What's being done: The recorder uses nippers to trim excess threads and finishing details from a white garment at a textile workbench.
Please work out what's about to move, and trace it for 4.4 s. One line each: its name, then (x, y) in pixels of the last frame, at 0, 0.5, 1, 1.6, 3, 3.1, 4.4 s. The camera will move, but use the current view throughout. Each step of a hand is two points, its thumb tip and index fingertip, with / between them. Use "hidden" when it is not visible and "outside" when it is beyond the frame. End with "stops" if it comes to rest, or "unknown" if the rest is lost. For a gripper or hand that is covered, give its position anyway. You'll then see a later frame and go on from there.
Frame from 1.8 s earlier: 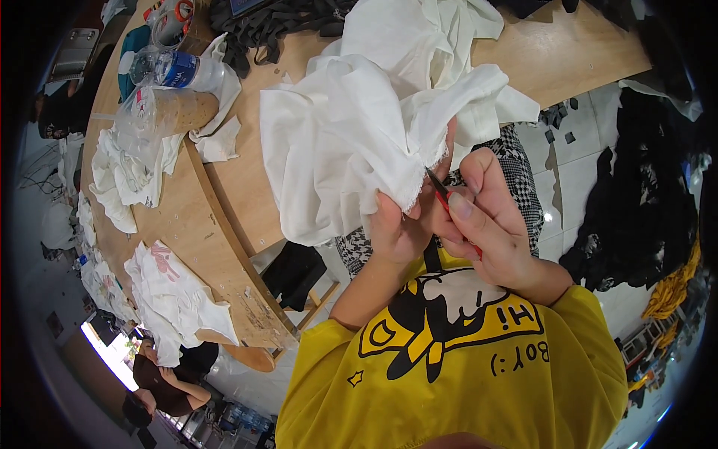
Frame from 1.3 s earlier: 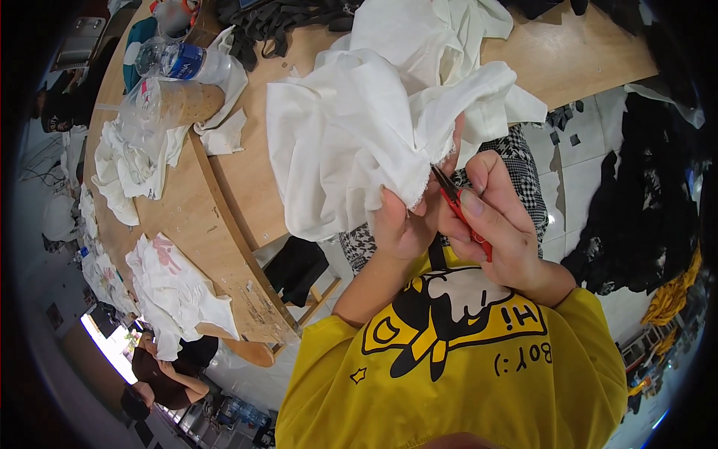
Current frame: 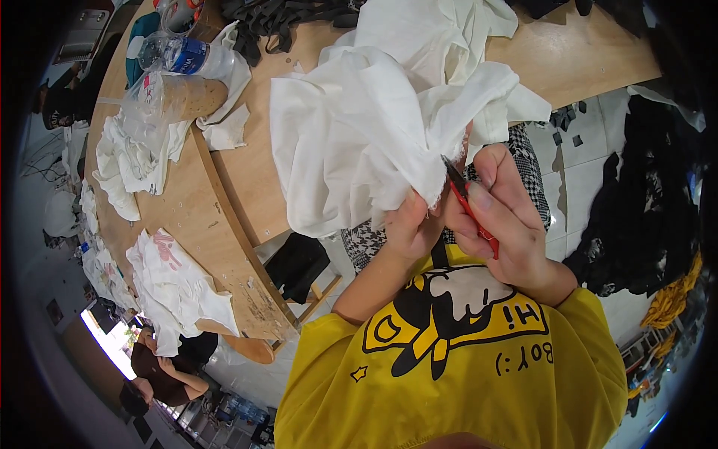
white garment: (365, 131) (353, 138) (356, 145) (350, 157) (372, 145) (371, 145) (370, 137)
red thread nippers: (464, 198) (499, 151) (506, 137) (500, 154) (551, 183) (555, 187) (464, 204)
left hand: (410, 190)/(431, 126) (349, 191)/(386, 173) (362, 285)/(369, 282) (371, 295)/(377, 292) (417, 146)/(443, 132) (405, 145)/(427, 132) (374, 162)/(413, 137)
right hand: (476, 190)/(489, 184) (464, 145)/(472, 155) (483, 118)/(473, 122) (476, 137)/(469, 140) (528, 170)/(521, 175) (531, 172)/(525, 165) (486, 198)/(488, 119)

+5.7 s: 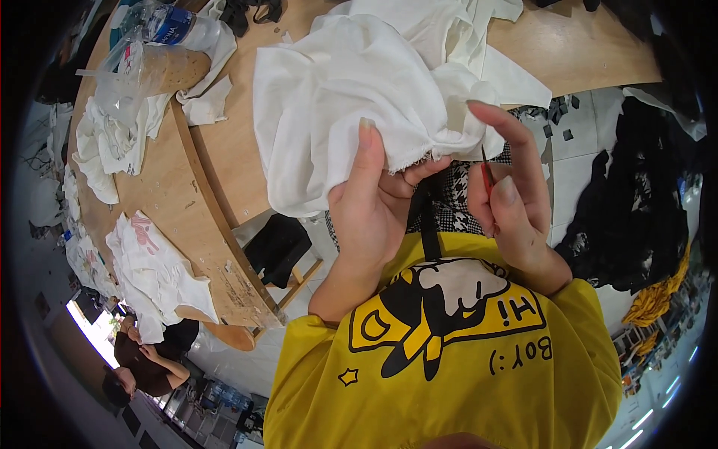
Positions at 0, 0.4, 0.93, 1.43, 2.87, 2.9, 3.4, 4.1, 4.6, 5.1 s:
white garment: (359, 103) (360, 103) (356, 110) (355, 113) (347, 125) (347, 125) (349, 122) (353, 124) (355, 122) (361, 122)
red thread nippers: (489, 183) (492, 175) (487, 168) (513, 163) (465, 205) (466, 204) (473, 197) (470, 207) (504, 192) (497, 191)
left hand: (358, 129)/(404, 106) (384, 145)/(399, 113) (404, 144)/(407, 121) (412, 149)/(416, 126) (411, 152)/(394, 121) (410, 152)/(393, 120) (415, 158)/(392, 119) (420, 162)/(400, 125) (418, 158)/(393, 118) (382, 141)/(435, 138)
right hand: (506, 181)/(485, 109) (473, 188)/(475, 122) (447, 166)/(455, 156) (468, 152)/(473, 151) (489, 194)/(484, 171) (489, 193)/(484, 170) (497, 178)/(484, 163) (495, 183)/(478, 173) (537, 157)/(505, 146) (439, 186)/(493, 141)

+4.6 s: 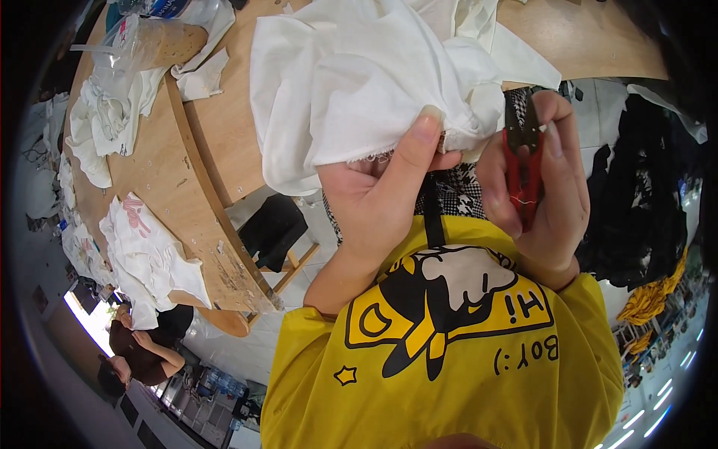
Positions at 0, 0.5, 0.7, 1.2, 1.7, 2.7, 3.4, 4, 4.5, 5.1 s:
white garment: (361, 81) (367, 82) (371, 76) (374, 73) (383, 71) (386, 72) (390, 74) (379, 71) stops
red thread nippers: (523, 163) (514, 163) (540, 161) (528, 194) (495, 183) (492, 178) (496, 168) (505, 153) (533, 151) (527, 158)
left hand: (430, 121)/(402, 79) (391, 100)/(448, 103) (371, 104)/(451, 126) (359, 100)/(413, 163) (361, 112)/(439, 160) (366, 118)/(447, 153) (375, 124)/(445, 157) (392, 114)/(439, 90) (391, 100)/(430, 101) (409, 96)/(452, 95)
right hand: (559, 126)/(523, 114) (451, 155)/(510, 110) (482, 133)/(509, 112) (543, 186)/(545, 118) (523, 153)/(505, 113) (518, 155)/(503, 131) (530, 143)/(511, 126) (465, 149)/(484, 119) (493, 141)/(496, 132) (523, 168)/(522, 141)

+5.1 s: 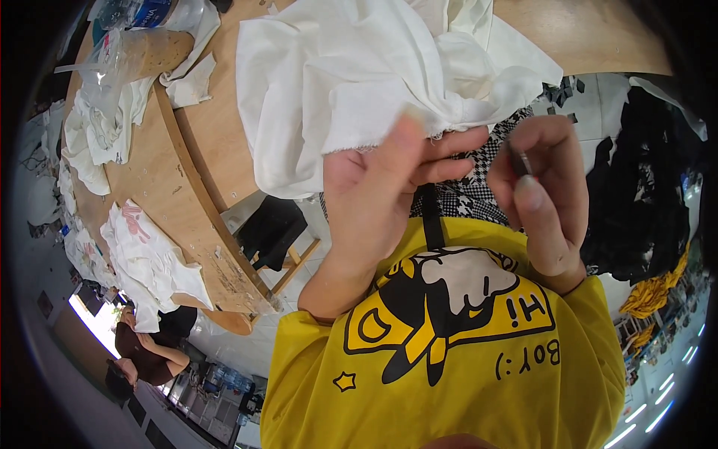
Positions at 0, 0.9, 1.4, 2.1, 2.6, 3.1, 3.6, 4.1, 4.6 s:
white garment: (359, 76) (354, 85) (351, 89) (354, 97) (350, 87) (359, 81) (361, 80) (353, 78) (353, 84)
red thread nippers: (523, 171) (498, 172) (481, 133) (533, 132) (536, 116) (549, 123) (547, 104) (503, 177) (485, 183)
left hand: (391, 107)/(442, 99) (424, 146)/(416, 100) (407, 136)/(406, 97) (428, 150)/(434, 131) (396, 147)/(398, 83) (382, 127)/(403, 74) (390, 111)/(416, 89) (362, 119)/(392, 92) (376, 131)/(394, 93)
right hand: (517, 182)/(518, 151) (516, 166)/(492, 136) (447, 168)/(451, 137) (484, 126)/(490, 128) (487, 101)/(489, 112) (493, 113)/(499, 112) (499, 95)/(497, 91) (542, 192)/(500, 147) (528, 183)/(489, 169)

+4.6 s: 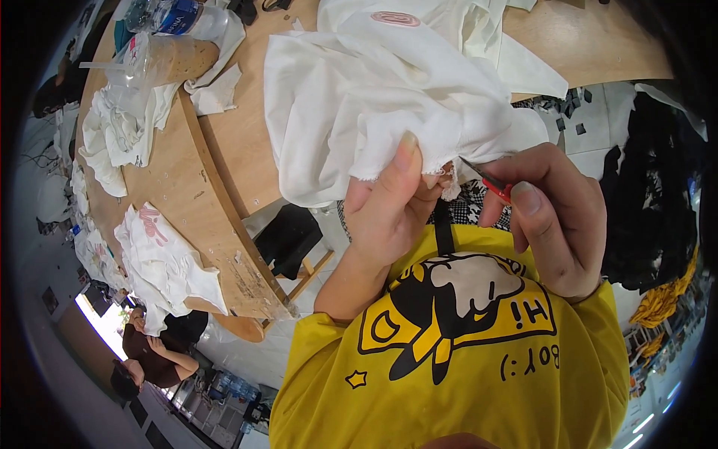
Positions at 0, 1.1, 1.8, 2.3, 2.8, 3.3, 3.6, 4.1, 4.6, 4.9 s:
white garment: (381, 101) (386, 103) (379, 103) (379, 101) (377, 96) (369, 89) stops
red thread nippers: (497, 187) (491, 180) (485, 177) (540, 151) (558, 137) (482, 162) (481, 165) (481, 164) (478, 159) (480, 166)
left hand: (402, 143)/(417, 110) (413, 151)/(424, 117) (403, 152)/(416, 111) (423, 142)/(418, 102) (404, 142)/(394, 98) (392, 111)/(427, 90) (384, 115)/(423, 90) (391, 120)/(432, 96) (388, 124)/(425, 98) (394, 125)/(430, 100)
right hand: (533, 186)/(500, 176) (517, 185)/(492, 175) (504, 187)/(491, 169) (488, 149)/(498, 142) (509, 123)/(519, 127) (511, 156)/(500, 126) (506, 163)/(503, 154) (503, 165)/(510, 152) (493, 164)/(515, 160) (504, 153)/(510, 158)

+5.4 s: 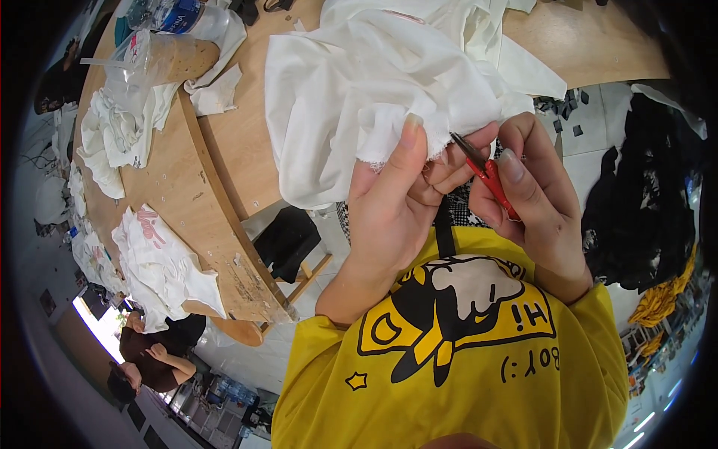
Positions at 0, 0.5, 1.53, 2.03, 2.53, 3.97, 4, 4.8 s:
red thread nippers: (488, 174) (479, 169) (539, 137) (521, 175) (471, 175) (475, 172) stops
left hand: (388, 121)/(444, 128) (400, 126)/(438, 101) (419, 127)/(438, 122) (403, 117)/(430, 99) (403, 133)/(424, 98) (431, 146)/(424, 117) (431, 145)/(423, 116) (428, 139)/(428, 125)
right hand: (511, 154)/(512, 160) (495, 163)/(510, 161) (496, 130)/(501, 127) (525, 170)/(511, 113) (495, 177)/(490, 138) (487, 181)/(495, 136) (485, 183)/(495, 136) (466, 200)/(504, 150)

